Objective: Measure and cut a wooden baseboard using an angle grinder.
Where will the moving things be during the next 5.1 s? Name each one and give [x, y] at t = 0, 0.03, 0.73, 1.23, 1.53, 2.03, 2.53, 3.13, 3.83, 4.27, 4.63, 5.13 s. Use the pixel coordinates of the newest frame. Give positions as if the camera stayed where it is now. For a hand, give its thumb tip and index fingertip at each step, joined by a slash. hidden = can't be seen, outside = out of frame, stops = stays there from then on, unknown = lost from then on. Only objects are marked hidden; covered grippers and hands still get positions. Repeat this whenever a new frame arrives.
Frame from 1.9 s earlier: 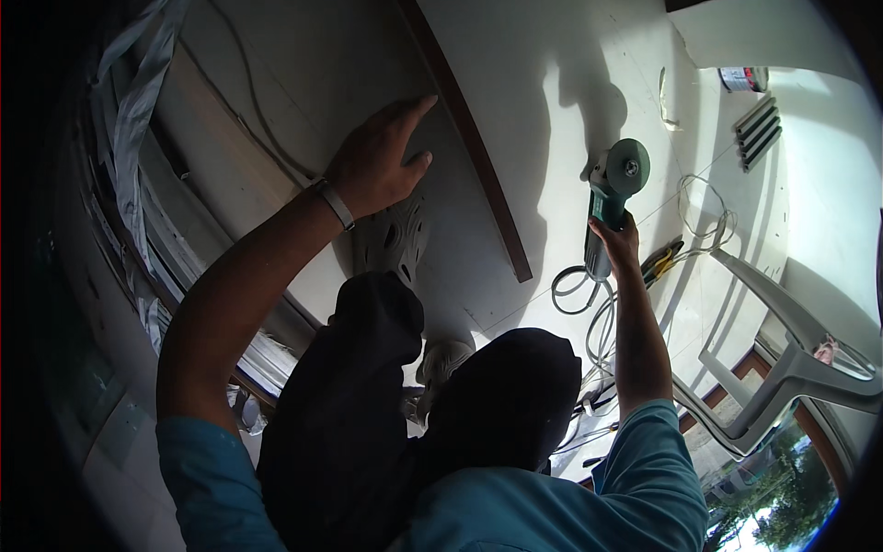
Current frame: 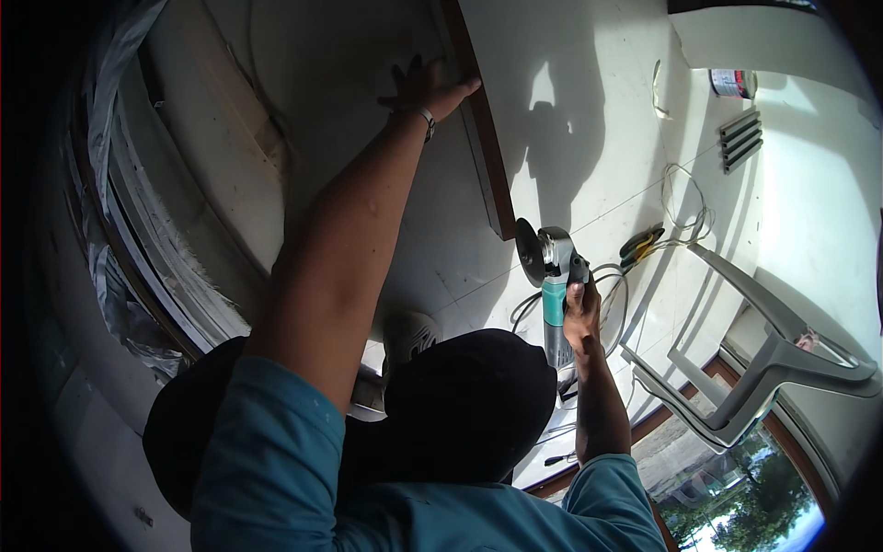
long brown wooden baseboard: [476, 99] [476, 102] [477, 105] [480, 105] [480, 106] [481, 100] [484, 106] [482, 100] [481, 90] [481, 83] [481, 78] [479, 74]
teal angle grinder: [553, 286] [553, 286] [553, 289] [554, 286] [552, 285] [557, 285] [556, 287] [556, 280] [558, 269] [557, 263] [556, 261] [552, 253]
left hand: [476, 80]/[433, 62] [477, 81]/[435, 63] [483, 83]/[455, 68] stops
right hand: [579, 279]/[568, 263] [579, 280]/[567, 264] [576, 282]/[568, 273] [576, 280]/[568, 272] [576, 277]/[566, 271] [580, 281]/[572, 268] [578, 279]/[568, 272] [577, 274]/[571, 262] [581, 264]/[572, 255] [579, 257]/[573, 249] [577, 252]/[571, 249] [574, 246]/[569, 241]

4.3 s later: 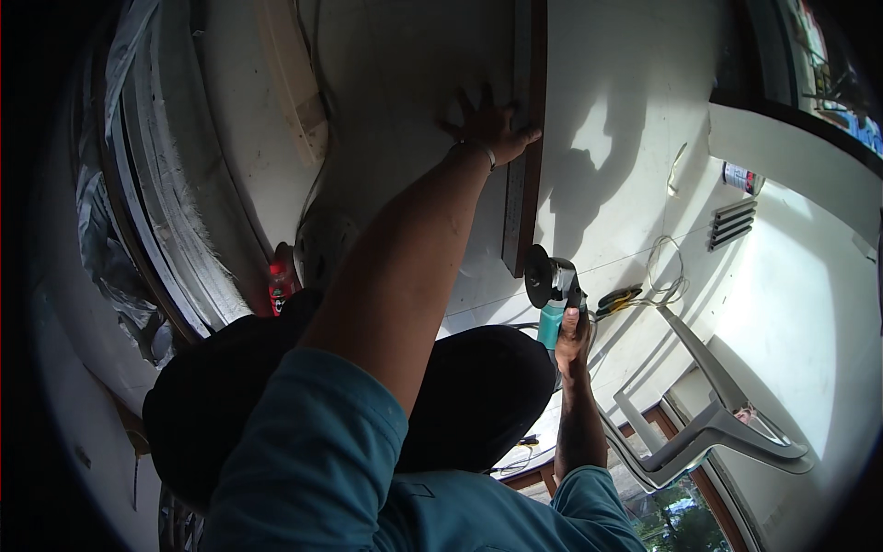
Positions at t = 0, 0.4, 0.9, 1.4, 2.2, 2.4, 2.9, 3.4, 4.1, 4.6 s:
long brown wooden baseboard: [531, 124] [532, 119] [532, 114] [533, 112] [535, 108] [535, 107] [535, 105] stops
teal angle grinder: [553, 308] [553, 306] [553, 301] [552, 298] [556, 288] [557, 286] [557, 280] [560, 276] [561, 270] [561, 265]
right hand: [574, 308]/[565, 295] [574, 304]/[564, 295] [574, 299]/[565, 289] [572, 295]/[563, 288] [579, 281]/[569, 275] [580, 279]/[571, 272] [582, 272]/[570, 271] [584, 268]/[574, 265] [586, 260]/[576, 254] [587, 250]/[577, 243]

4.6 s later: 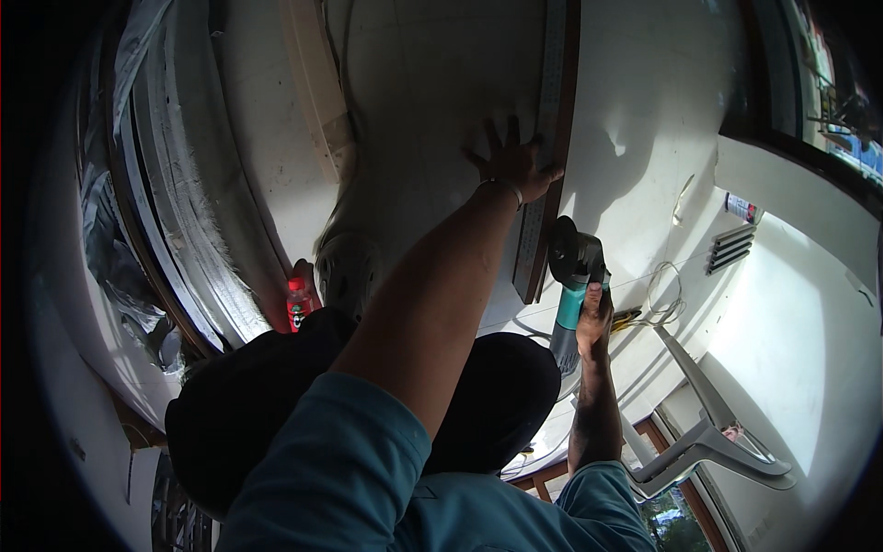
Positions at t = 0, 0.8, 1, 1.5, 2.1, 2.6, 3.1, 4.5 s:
long brown wooden baseboard: [559, 132] [559, 130] [558, 131] [553, 125] [547, 117] [548, 122] [551, 135] hidden
teal angle grinder: [571, 293] [572, 291] [572, 290] [572, 287] [601, 313] [583, 285] [582, 279] [565, 324]
right hand: [598, 281]/[587, 271] [596, 278]/[584, 272] [596, 276]/[585, 271] [596, 273]/[583, 269] [643, 319]/[616, 288] [616, 270]/[593, 269] [607, 264]/[590, 259] [583, 315]/[575, 311]

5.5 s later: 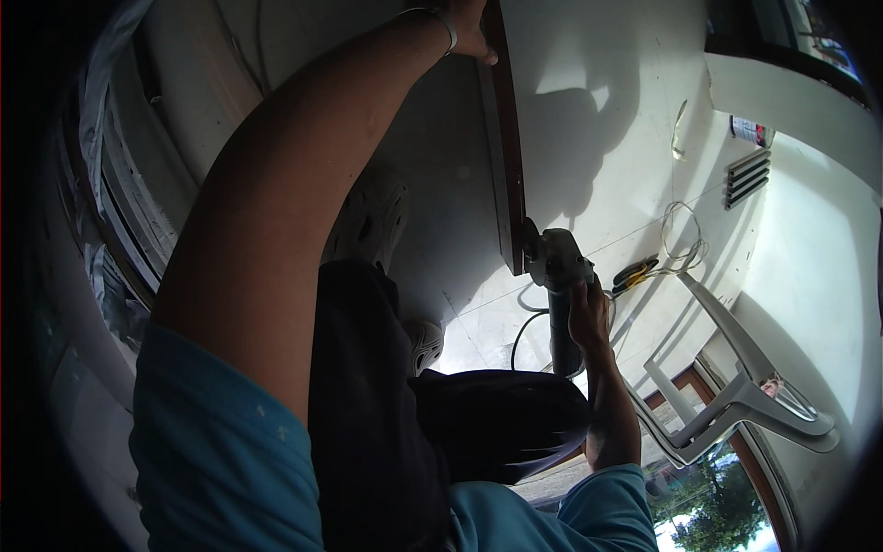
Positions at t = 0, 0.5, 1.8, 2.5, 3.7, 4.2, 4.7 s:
teal angle grinder: [563, 288] [565, 257] [567, 225] [567, 210] [567, 186] [569, 175] [567, 167]
right hand: [574, 277]/[576, 270] [580, 236]/[576, 235] [588, 201]/[579, 196] [590, 185]/[579, 186] [591, 155]/[579, 164] [597, 143]/[579, 158] [594, 133]/[578, 146]

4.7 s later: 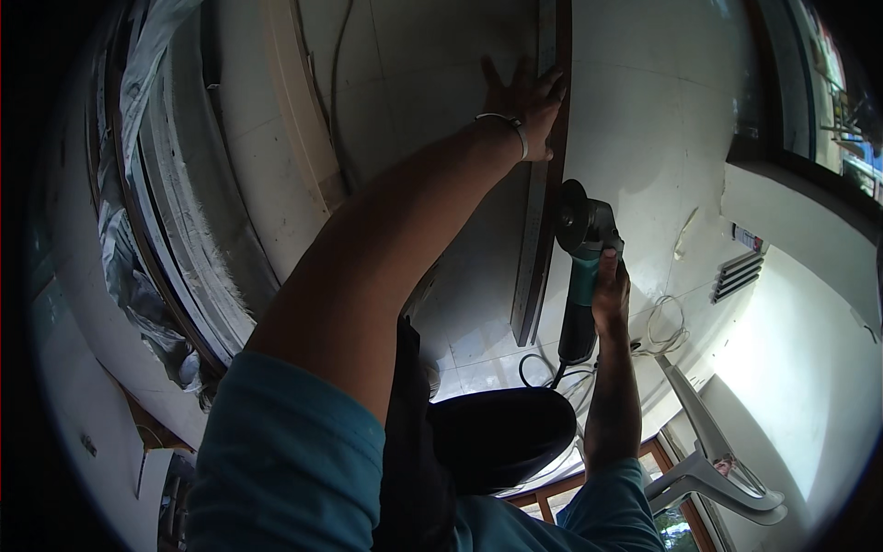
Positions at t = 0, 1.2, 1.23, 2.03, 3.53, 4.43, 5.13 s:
long brown wooden baseboard: [549, 157] [551, 127] [551, 126] [556, 119] [539, 81] [539, 81] [547, 101]
teal angle grinder: [584, 266] [590, 240] [589, 238] [591, 228] [695, 227] [615, 197] [601, 216]
right hand: [614, 246]/[597, 247] [618, 215]/[603, 234] [618, 214]/[603, 234] [618, 204]/[604, 221] [737, 261]/[705, 223] [653, 180]/[631, 182] [630, 192]/[615, 200]

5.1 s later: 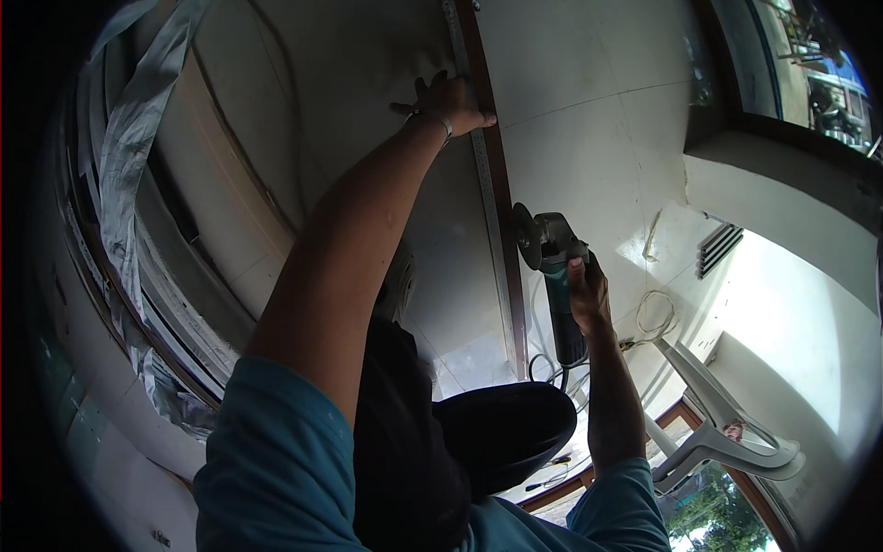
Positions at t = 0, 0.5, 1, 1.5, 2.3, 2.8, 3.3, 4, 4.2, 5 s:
long brown wooden baseboard: [493, 160] [496, 160] [495, 154] [495, 143] [494, 130] [494, 127] [496, 115] [497, 110] stops
teal angle grinder: [557, 275] [556, 273] [557, 269] [557, 253] [555, 236] [554, 227] [555, 218] [554, 208] [554, 208] [555, 190]
left hand: [494, 120]/[465, 81] [496, 121]/[466, 74] [493, 120]/[480, 57] [493, 116]/[482, 58] [480, 95]/[484, 64] [483, 97]/[485, 64] [484, 99]/[484, 67] [485, 99]/[484, 69] [486, 99]/[485, 70] [472, 89]/[483, 76]
right hand: [577, 255]/[571, 249] [572, 251]/[571, 247] [567, 259]/[568, 235] [573, 227]/[573, 222] [573, 207]/[571, 207] [573, 197]/[572, 201] [576, 188]/[569, 191] [574, 175]/[568, 177] [572, 176]/[568, 181] [573, 156]/[569, 160]

